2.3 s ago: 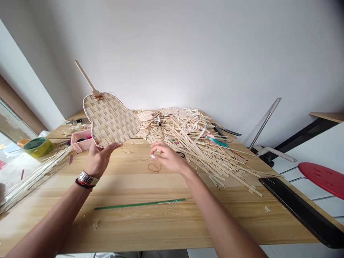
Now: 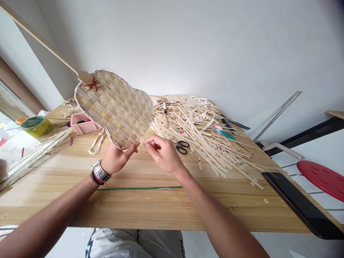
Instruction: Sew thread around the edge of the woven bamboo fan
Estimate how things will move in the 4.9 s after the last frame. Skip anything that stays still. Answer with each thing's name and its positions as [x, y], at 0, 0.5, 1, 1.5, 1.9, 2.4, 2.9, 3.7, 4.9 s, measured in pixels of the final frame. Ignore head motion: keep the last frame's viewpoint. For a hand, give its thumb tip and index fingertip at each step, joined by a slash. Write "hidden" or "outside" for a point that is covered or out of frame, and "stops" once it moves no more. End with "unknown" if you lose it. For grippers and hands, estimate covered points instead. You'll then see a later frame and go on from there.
woven bamboo fan: [115, 108] [122, 107] [145, 115] [137, 113] [140, 115] [145, 120] [132, 116] [128, 113] [130, 102]
right hand: [146, 145]/[145, 148] [146, 147]/[146, 151] [144, 148]/[146, 153] [142, 148]/[142, 153] [143, 150]/[142, 155] [143, 151]/[141, 155] [143, 146]/[144, 151] [143, 144]/[139, 149] [151, 138]/[147, 145]

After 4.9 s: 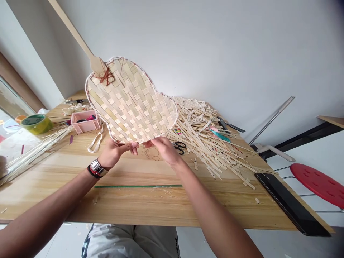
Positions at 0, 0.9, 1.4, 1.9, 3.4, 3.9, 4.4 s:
woven bamboo fan: [130, 102] [140, 108] [127, 102] [122, 101] [147, 134] [102, 100] [133, 162]
sewing needle with brown thread: [146, 146] [182, 126] [200, 117] [280, 127] [135, 131] [283, 118] outside
left hand: [138, 144]/[136, 147] [140, 150]/[140, 153] [130, 141]/[130, 140] [124, 137]/[125, 135] [138, 151]/[143, 149] [93, 111]/[91, 112] [129, 142]/[130, 139]
right hand: [149, 138]/[145, 144] [160, 128]/[156, 125] [198, 115]/[201, 119] [272, 127]/[275, 132] [144, 144]/[133, 148] unknown

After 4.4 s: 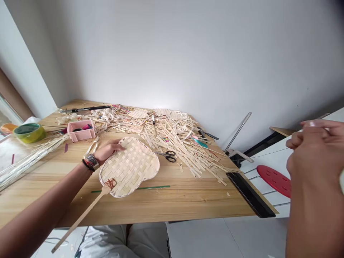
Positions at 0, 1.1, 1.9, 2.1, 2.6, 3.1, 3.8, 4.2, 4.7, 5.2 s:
woven bamboo fan: [129, 166] [139, 188] [138, 189] [138, 190] [138, 191] [137, 194] [136, 195] [136, 195] [139, 193] [139, 193]
sewing needle with brown thread: [309, 125] [147, 157] [145, 161] [144, 161] [143, 161] [141, 162] [140, 161] [140, 162] stops
left hand: [126, 149]/[127, 147] [141, 160]/[142, 162] [142, 161]/[140, 168] [141, 161]/[139, 168] [142, 162]/[139, 168] [141, 163]/[139, 169] [141, 161]/[139, 168] [141, 161]/[139, 167] [142, 161]/[142, 166] [143, 163]/[137, 167]
right hand: [290, 124]/[284, 126] [149, 155]/[148, 158] [149, 160]/[148, 164] [149, 160]/[148, 164] [147, 160]/[146, 163] [146, 161]/[145, 165] [143, 161]/[141, 164] [144, 161]/[143, 165] [144, 159]/[152, 167] [142, 161]/[142, 166]

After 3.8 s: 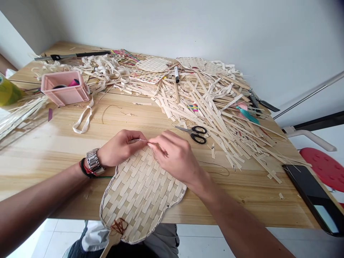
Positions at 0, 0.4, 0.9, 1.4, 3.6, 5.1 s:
woven bamboo fan: [141, 193] [142, 193] [145, 192] [145, 194] [138, 201] [151, 202]
sewing needle with brown thread: [148, 143] [149, 144] [153, 142] [153, 144] outside [153, 150]
left hand: [150, 142]/[147, 150] [150, 143]/[146, 149] [152, 144]/[151, 149] [154, 147]/[143, 151] [152, 150]/[147, 155] [152, 152]/[145, 158]
right hand: [154, 143]/[150, 147] [155, 143]/[153, 150] [155, 139]/[167, 150] [152, 145]/[152, 149] outside [157, 152]/[156, 156]

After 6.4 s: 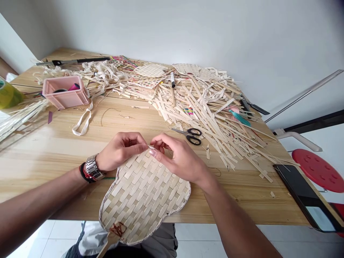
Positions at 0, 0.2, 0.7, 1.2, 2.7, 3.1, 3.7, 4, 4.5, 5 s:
woven bamboo fan: [144, 193] [144, 194] [145, 197] [145, 198] [139, 204] [141, 199] stops

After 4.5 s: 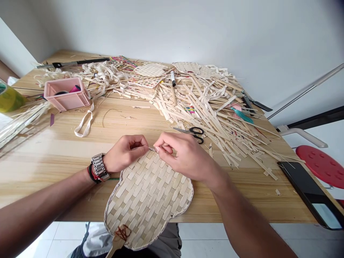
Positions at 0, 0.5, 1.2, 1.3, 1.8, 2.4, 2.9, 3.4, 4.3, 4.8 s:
sewing needle with brown thread: [152, 148] [149, 148] [148, 147] [147, 147] [150, 143] [149, 144] [151, 144] [178, 121] [230, 107] hidden
left hand: [151, 149]/[145, 154] [150, 149]/[145, 154] [149, 146]/[144, 152] [149, 146]/[145, 152] [150, 145]/[146, 152] [151, 146]/[147, 148] [155, 151]/[148, 152] [157, 157]/[149, 157] [154, 153]/[146, 155] [153, 153]/[146, 154]
right hand: [160, 149]/[163, 153] [158, 148]/[156, 155] [153, 147]/[156, 152] [152, 149]/[155, 153] [155, 141]/[155, 144] [150, 144]/[154, 152] [150, 142]/[157, 146] [177, 120]/[180, 122] [247, 102]/[252, 103] unknown

